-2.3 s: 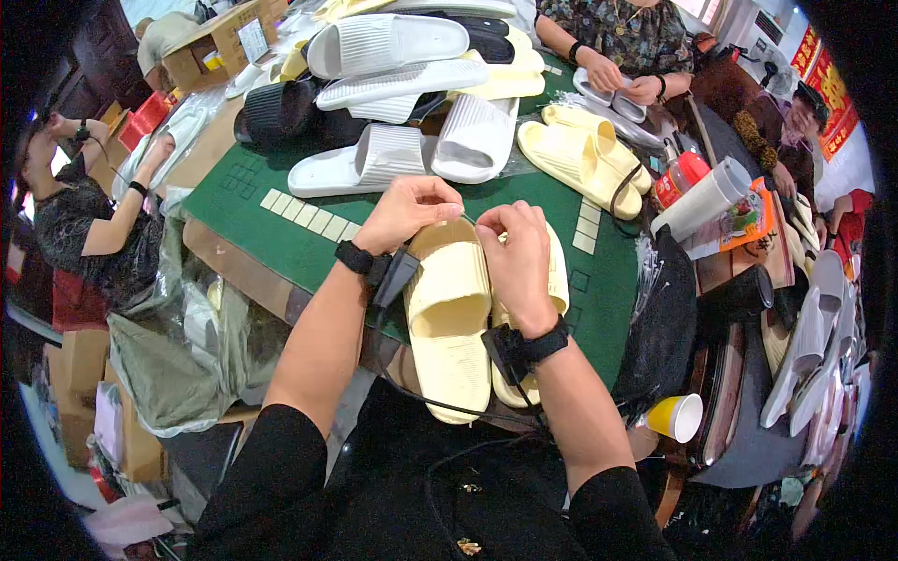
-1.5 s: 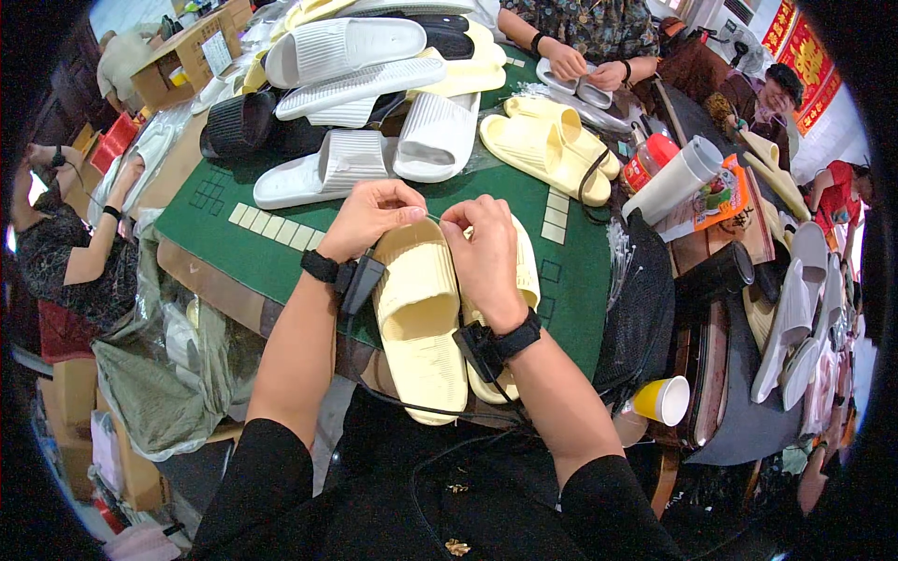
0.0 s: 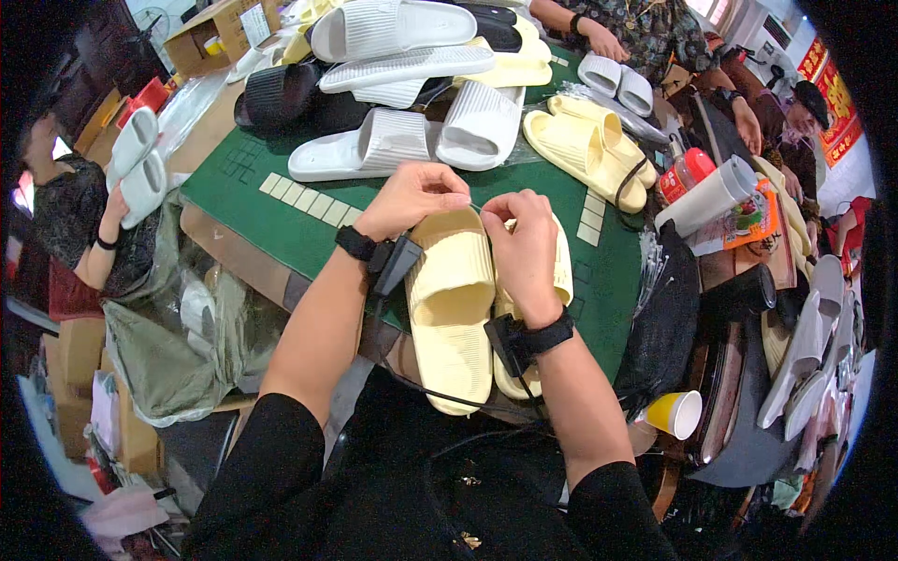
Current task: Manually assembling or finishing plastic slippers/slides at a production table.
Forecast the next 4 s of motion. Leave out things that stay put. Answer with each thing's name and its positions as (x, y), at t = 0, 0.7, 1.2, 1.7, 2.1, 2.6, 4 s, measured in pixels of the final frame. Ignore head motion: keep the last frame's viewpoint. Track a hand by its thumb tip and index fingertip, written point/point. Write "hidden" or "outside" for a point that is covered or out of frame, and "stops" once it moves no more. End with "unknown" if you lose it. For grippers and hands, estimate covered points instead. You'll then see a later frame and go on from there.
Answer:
yellow slipper (left foot): (450, 309) (450, 309) (438, 371) (426, 312) (453, 311) (292, 249) (229, 234)
yellow slipper (right foot): (540, 302) (540, 302) (540, 302) (540, 302) (530, 311) (336, 204) (255, 167)
thin plastic loop tie: (476, 208) (455, 199) (454, 263) hidden hidden hidden hidden
left hand: (465, 200)/(463, 199) (455, 163)/(453, 162) (428, 222)/(431, 211) (455, 294)/(457, 240) (512, 276)/(524, 221) (303, 175)/(296, 122) (386, 293)/(394, 267)
right hand: (490, 217)/(493, 216) (503, 208)/(531, 158) (504, 379)/(498, 376) (590, 399)/(584, 394) (616, 447)/(612, 446) (553, 423)/(552, 421) (796, 413)/(795, 414)

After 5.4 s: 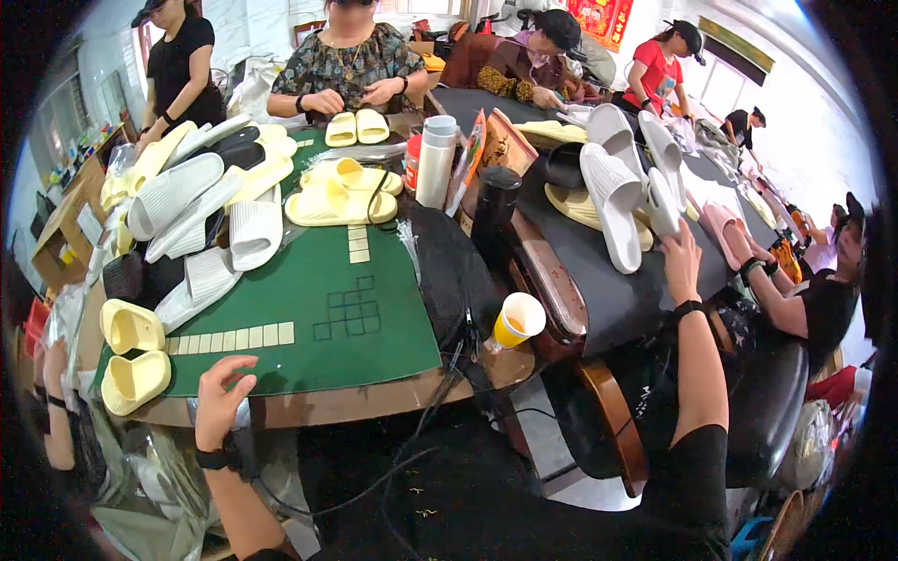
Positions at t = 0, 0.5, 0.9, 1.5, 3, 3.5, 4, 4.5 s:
light grey slipper (left foot): (613, 205) (613, 205) (613, 205) (667, 215) (270, 353) (269, 346) (270, 352) (259, 352)
light grey slipper (right foot): (662, 205) (662, 222) (660, 207) (742, 169) (310, 319) (314, 315) (319, 323) (319, 323)
left hand: (252, 380)/(253, 363) (257, 387)/(258, 368) (241, 400)/(241, 382) (258, 392)/(259, 373) (271, 366)/(244, 329) (250, 338)/(232, 305) (254, 348)/(235, 317) (254, 387)/(243, 363)
right hand: (666, 249)/(668, 240) (651, 256)/(653, 250) (658, 247)/(660, 241) (740, 190)/(738, 190) (324, 279)/(330, 289) (334, 307)/(335, 303) (348, 278)/(350, 275) (398, 228)/(391, 241)

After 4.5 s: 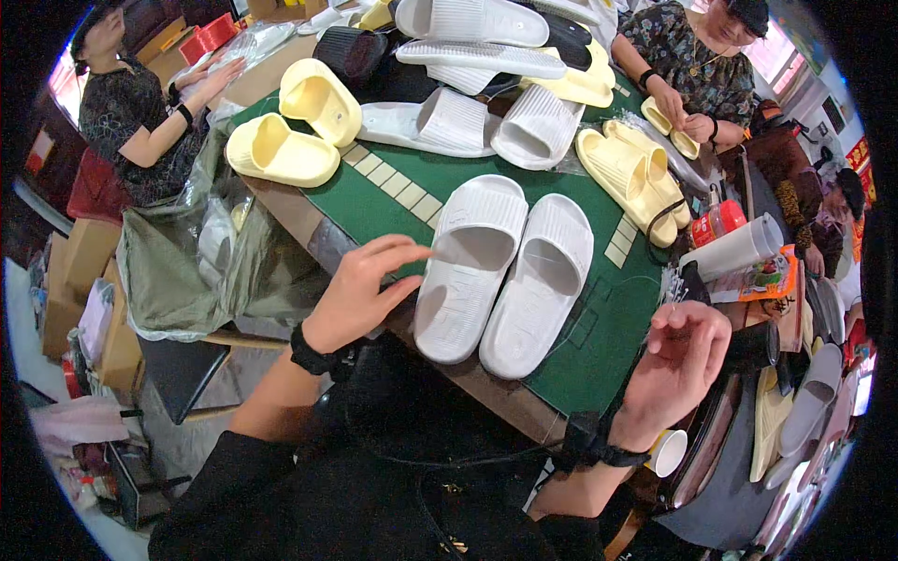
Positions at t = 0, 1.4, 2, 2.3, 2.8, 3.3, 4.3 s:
thin plastic loop tie: hidden (409, 474) (423, 468) (427, 469) (448, 444) (505, 342) (501, 297)
left hand: (415, 280)/(428, 250) (416, 362)/(442, 338) (437, 388)/(445, 375) (438, 371)/(444, 358) (490, 350)/(502, 339) (419, 307)/(439, 281) (483, 298)/(487, 295)
right hand: (713, 322)/(694, 320) (420, 473)/(428, 462) (428, 474)/(439, 462) (430, 477)/(441, 466) (450, 451)/(459, 444) (518, 334)/(525, 341) (499, 309)/(505, 308)

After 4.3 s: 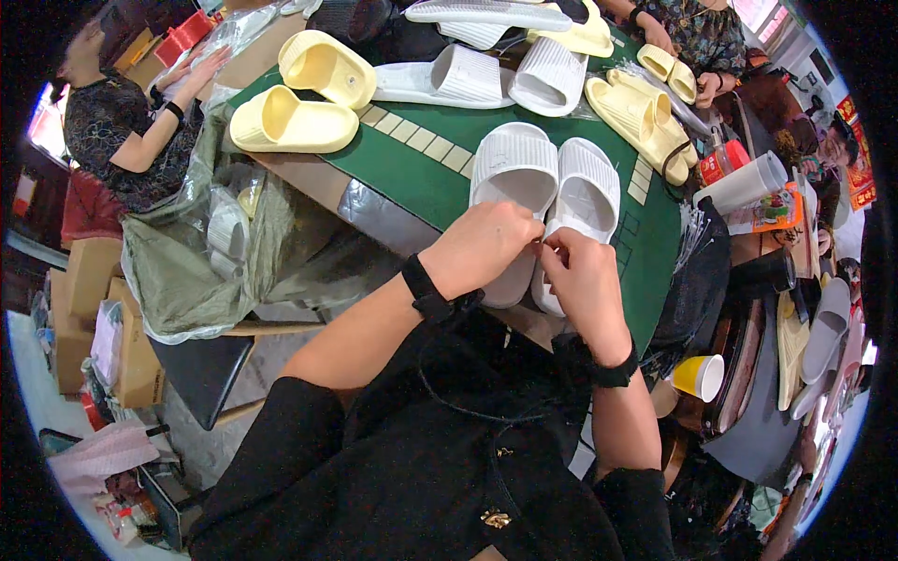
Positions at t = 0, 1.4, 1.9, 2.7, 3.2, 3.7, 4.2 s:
thin plastic loop tie: (542, 238) (536, 159) (520, 151) (545, 154) (534, 148) (521, 150) (522, 144)
left hand: (524, 241)/(527, 238) (509, 131)/(497, 126) (504, 121)/(491, 115) (531, 130)/(530, 127) (517, 133)/(501, 114) (502, 136)/(489, 116) (496, 131)/(494, 122)
right hand: (542, 249)/(545, 249) (574, 214)/(575, 211) (550, 212)/(549, 203) (557, 208)/(557, 194) (554, 209)/(556, 195) (544, 211)/(546, 196) (546, 208)/(547, 194)

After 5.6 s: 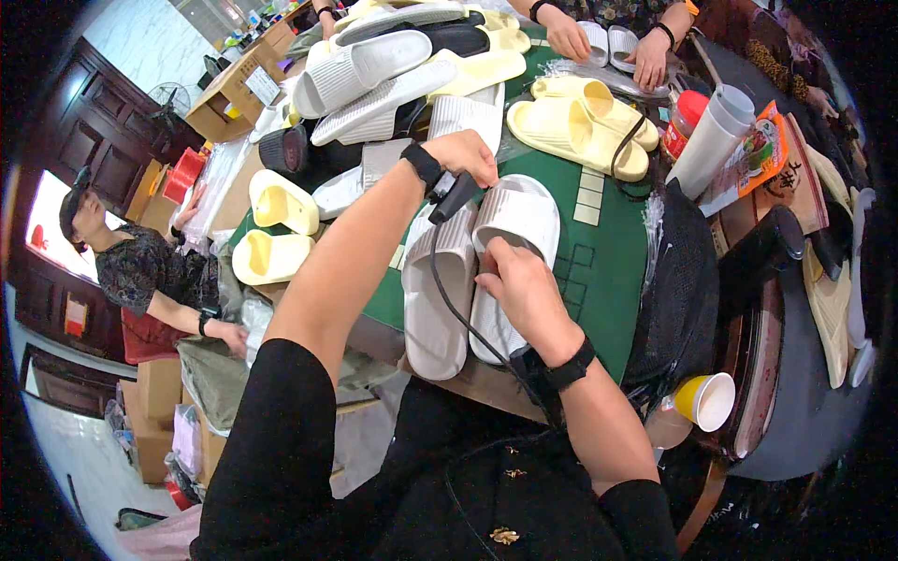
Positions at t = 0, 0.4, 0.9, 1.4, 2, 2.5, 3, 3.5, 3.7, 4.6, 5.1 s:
thin plastic loop tie: (491, 208) (499, 205) (495, 204) (487, 196) (484, 192) (473, 187) (469, 192) (466, 194) (467, 195) (462, 195) (473, 188)
left hand: (491, 184)/(487, 183) (503, 184)/(498, 182) (494, 180)/(491, 176) (488, 200)/(484, 197) (488, 208)/(484, 206) (460, 184)/(460, 185) (456, 188)/(460, 185) (462, 195)/(460, 189) (460, 191)/(459, 189) (449, 194)/(447, 190) (472, 190)/(472, 188)
right hand: (485, 280)/(497, 264) (485, 282)/(496, 264) (488, 278)/(497, 261) (493, 191)/(494, 172) (483, 184)/(484, 186) (483, 192)/(485, 193) (474, 197)/(477, 196) (469, 199)/(476, 202) (470, 200)/(477, 201) (466, 196)/(473, 195) (480, 191)/(485, 170)

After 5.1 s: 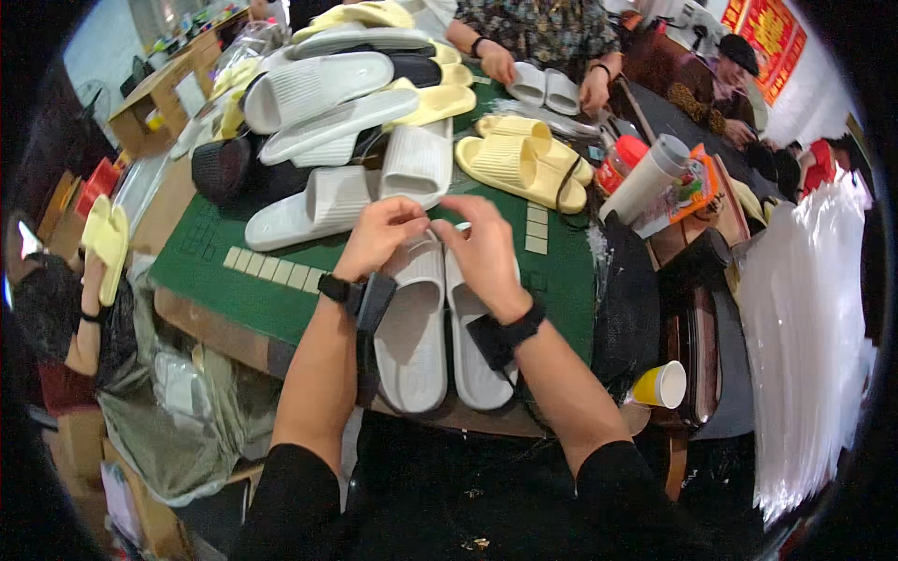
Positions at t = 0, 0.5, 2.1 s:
thin plastic loop tie: (429, 220) (369, 201) hidden
stack of clear plastic bags: (803, 337) (803, 337) (726, 305)
left hand: (424, 222)/(422, 220) (354, 171)/(355, 152) (738, 157)/(733, 197)
right hand: (441, 224)/(446, 203) (532, 486)/(532, 467) (684, 408)/(704, 387)

